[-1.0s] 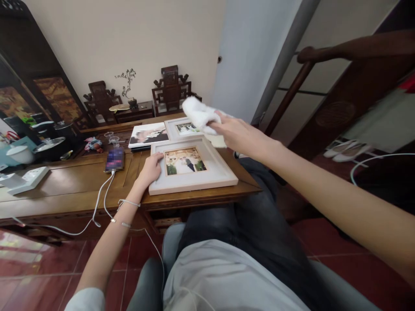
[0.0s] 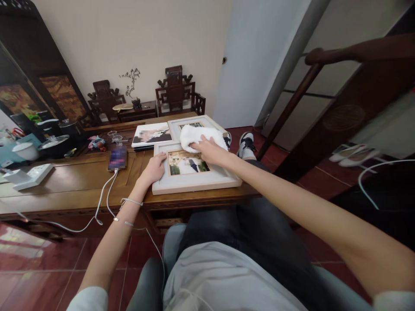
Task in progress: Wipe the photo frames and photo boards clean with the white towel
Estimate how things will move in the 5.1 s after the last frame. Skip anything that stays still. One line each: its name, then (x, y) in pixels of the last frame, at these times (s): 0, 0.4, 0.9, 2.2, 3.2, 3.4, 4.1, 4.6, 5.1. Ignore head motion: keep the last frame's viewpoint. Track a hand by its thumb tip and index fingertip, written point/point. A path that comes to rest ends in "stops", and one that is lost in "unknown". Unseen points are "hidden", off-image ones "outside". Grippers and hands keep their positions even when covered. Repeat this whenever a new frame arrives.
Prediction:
white towel: (202, 138) (206, 164) (202, 135) (187, 169) (198, 171) (186, 168) (206, 166) (212, 166) (191, 169)
left hand: (160, 163)/(170, 156) (160, 163)/(171, 156) (160, 162)/(169, 156) (167, 153)/(171, 157) (164, 162)/(171, 157) stops
right hand: (204, 153)/(187, 148) (217, 174)/(196, 181) (200, 150)/(185, 144) (200, 180)/(180, 187) (211, 184)/(190, 193) (191, 186)/(177, 195) (204, 181)/(190, 188) (218, 179)/(206, 188) (195, 184)/(178, 189)

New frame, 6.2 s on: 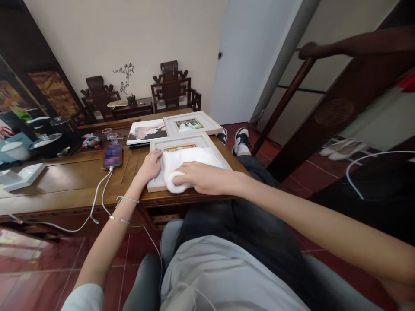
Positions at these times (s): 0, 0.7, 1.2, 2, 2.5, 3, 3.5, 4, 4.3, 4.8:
white towel: (189, 164) (189, 163) (234, 160) (236, 168) (197, 129) (204, 130) (215, 149) (184, 137) (162, 138) (208, 133)
right hand: (190, 180)/(180, 190) (190, 178)/(182, 188) (236, 176)/(221, 182) (245, 187)/(224, 190) (195, 141)/(182, 141) (197, 140)/(192, 143) (225, 157)/(208, 163) (178, 150)/(172, 152) (159, 150)/(153, 150) (209, 141)/(196, 142)

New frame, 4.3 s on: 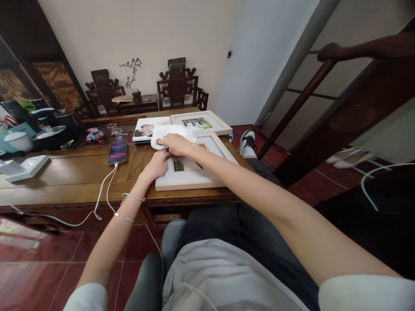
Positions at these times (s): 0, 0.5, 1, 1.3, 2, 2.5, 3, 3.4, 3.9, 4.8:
white towel: (172, 135) (221, 133) (190, 142) (185, 166) (224, 163) (194, 132) (198, 171) (196, 135) (206, 169) (221, 167)
left hand: (164, 160)/(178, 156) (164, 160)/(175, 154) (172, 147)/(171, 138) (167, 144)/(171, 142) (166, 158)/(174, 151) (164, 159)/(173, 146) (166, 158)/(172, 153) stops
right hand: (168, 148)/(161, 147) (222, 141)/(207, 142) (180, 158)/(172, 161) (191, 183)/(180, 192) (241, 182)/(217, 186) (198, 147)/(174, 143) (221, 185)/(188, 191) (196, 151)/(175, 146) (229, 183)/(194, 187) (240, 184)/(205, 180)

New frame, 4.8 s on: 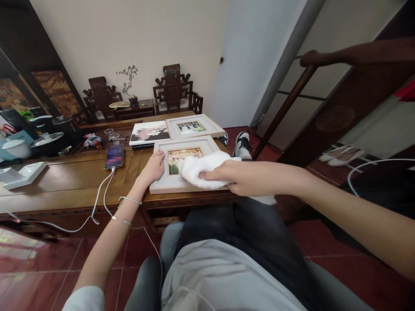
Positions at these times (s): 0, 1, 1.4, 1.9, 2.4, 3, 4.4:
white towel: (211, 168) (200, 163) (199, 138) (197, 158) (199, 155) (189, 139) (186, 168)
right hand: (229, 184)/(197, 181) (215, 179)/(188, 175) (202, 153)/(184, 152) (208, 172)/(181, 171) (205, 170)/(180, 169) (184, 153)/(167, 149) (196, 185)/(173, 190)

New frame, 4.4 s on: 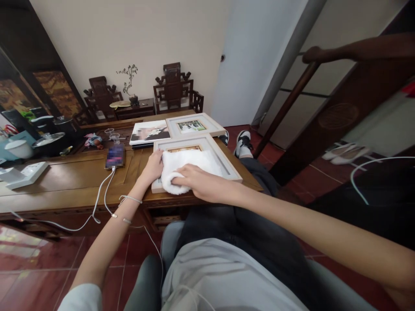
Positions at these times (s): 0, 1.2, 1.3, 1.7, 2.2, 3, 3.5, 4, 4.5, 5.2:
white towel: (185, 167) (232, 153) (224, 144) (231, 152) (222, 141) (196, 133) (227, 149) (206, 131) (216, 169) (202, 160)
right hand: (195, 184)/(173, 189) (242, 168)/(221, 171) (230, 156)/(212, 158) (240, 167)/(218, 170) (228, 153)/(209, 153) (193, 143)/(189, 146) (235, 159)/(215, 167) (207, 142)/(193, 141) (226, 184)/(199, 187) (212, 171)/(187, 171)

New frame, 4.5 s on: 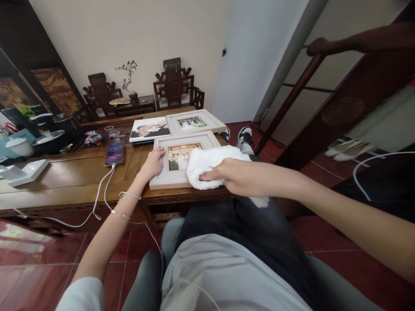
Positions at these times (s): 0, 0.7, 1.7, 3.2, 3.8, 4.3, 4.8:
white towel: (215, 165) (201, 156) (198, 167) (213, 158) (223, 160) (229, 140) (217, 169)
white photo frame with warm-toned wedding photo: (187, 157) (188, 158) (188, 157) (188, 158) (187, 157) (171, 153) (174, 102)
left hand: (158, 158)/(169, 152) (158, 158)/(169, 152) (158, 159)/(168, 152) (163, 155)/(167, 149) (163, 160)/(159, 152) (136, 163)/(139, 161) (145, 111)/(145, 111)
right hand: (225, 180)/(198, 183) (211, 167)/(185, 167) (211, 182)/(184, 187) (214, 172)/(201, 179) (250, 185)/(216, 181) (253, 161)/(226, 157) (238, 104)/(223, 121)

